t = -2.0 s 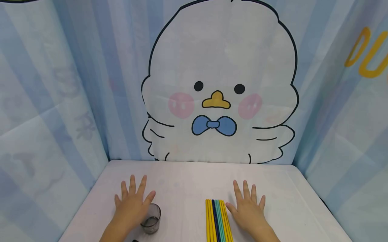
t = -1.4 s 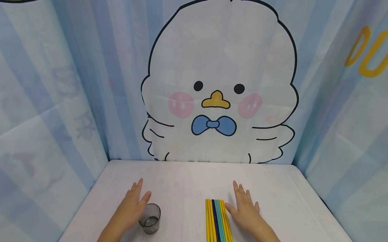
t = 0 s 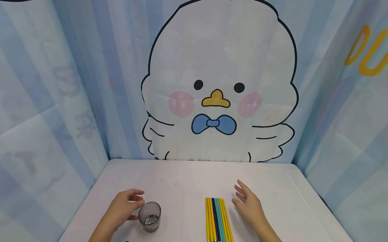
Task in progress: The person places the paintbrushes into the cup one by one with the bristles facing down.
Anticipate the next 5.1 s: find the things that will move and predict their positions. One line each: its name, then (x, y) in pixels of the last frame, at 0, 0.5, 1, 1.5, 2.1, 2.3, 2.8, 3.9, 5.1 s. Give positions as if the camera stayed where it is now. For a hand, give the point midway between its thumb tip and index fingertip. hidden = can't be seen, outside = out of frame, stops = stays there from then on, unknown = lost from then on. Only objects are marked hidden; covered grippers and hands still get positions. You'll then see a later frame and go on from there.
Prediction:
left hand: (147, 196) (147, 201) (147, 204) stops
right hand: (236, 188) (234, 191) (231, 198) (229, 205) stops

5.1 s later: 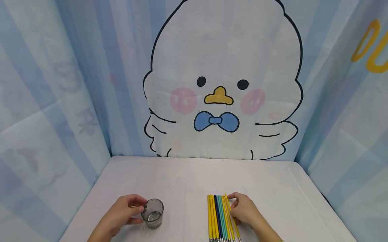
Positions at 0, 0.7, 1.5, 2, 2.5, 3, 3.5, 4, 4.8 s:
thin yellow paintbrush: (233, 219) (230, 212) (219, 198) (210, 190) (197, 185) (186, 183) (170, 180) (161, 181) (151, 191)
right hand: (230, 205) (227, 196) (216, 183) (209, 174) (198, 170) (188, 168) (172, 166) (162, 165) (150, 176)

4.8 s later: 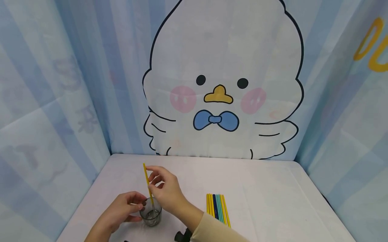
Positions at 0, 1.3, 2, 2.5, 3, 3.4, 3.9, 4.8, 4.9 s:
thin yellow paintbrush: (150, 190) (147, 198) (141, 196) stops
right hand: (149, 175) (146, 186) (151, 185) (161, 184) (174, 185) (182, 186) (192, 188) (208, 189) (211, 188)

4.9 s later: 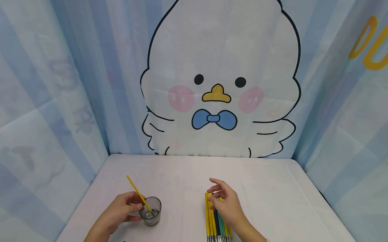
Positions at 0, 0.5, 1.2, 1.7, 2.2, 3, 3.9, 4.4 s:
yellow paintbrush: (230, 231) (230, 231) (230, 231) (230, 231) (230, 231) (229, 219) (231, 219) (229, 216)
right hand: (210, 187) (220, 187) (229, 190) (229, 198) (228, 204) (226, 208) (228, 207) (227, 203)

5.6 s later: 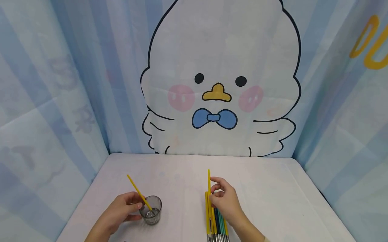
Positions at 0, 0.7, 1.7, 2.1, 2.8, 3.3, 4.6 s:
yellow paintbrush: (210, 200) (199, 197) (178, 187) (171, 185) (162, 183) (157, 189) (144, 192)
right hand: (210, 186) (200, 183) (180, 174) (173, 171) (165, 171) (158, 178) (166, 180)

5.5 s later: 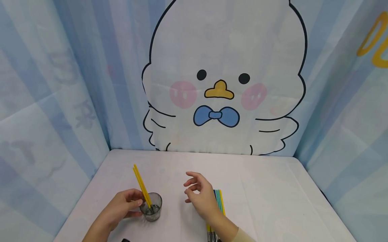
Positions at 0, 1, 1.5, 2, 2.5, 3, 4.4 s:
yellow paintbrush: (223, 209) (223, 209) (223, 209) (223, 209) (223, 209) (225, 215) (230, 219)
right hand: (186, 180) (208, 186) (218, 188) (225, 192) (225, 199) (224, 204) (226, 206)

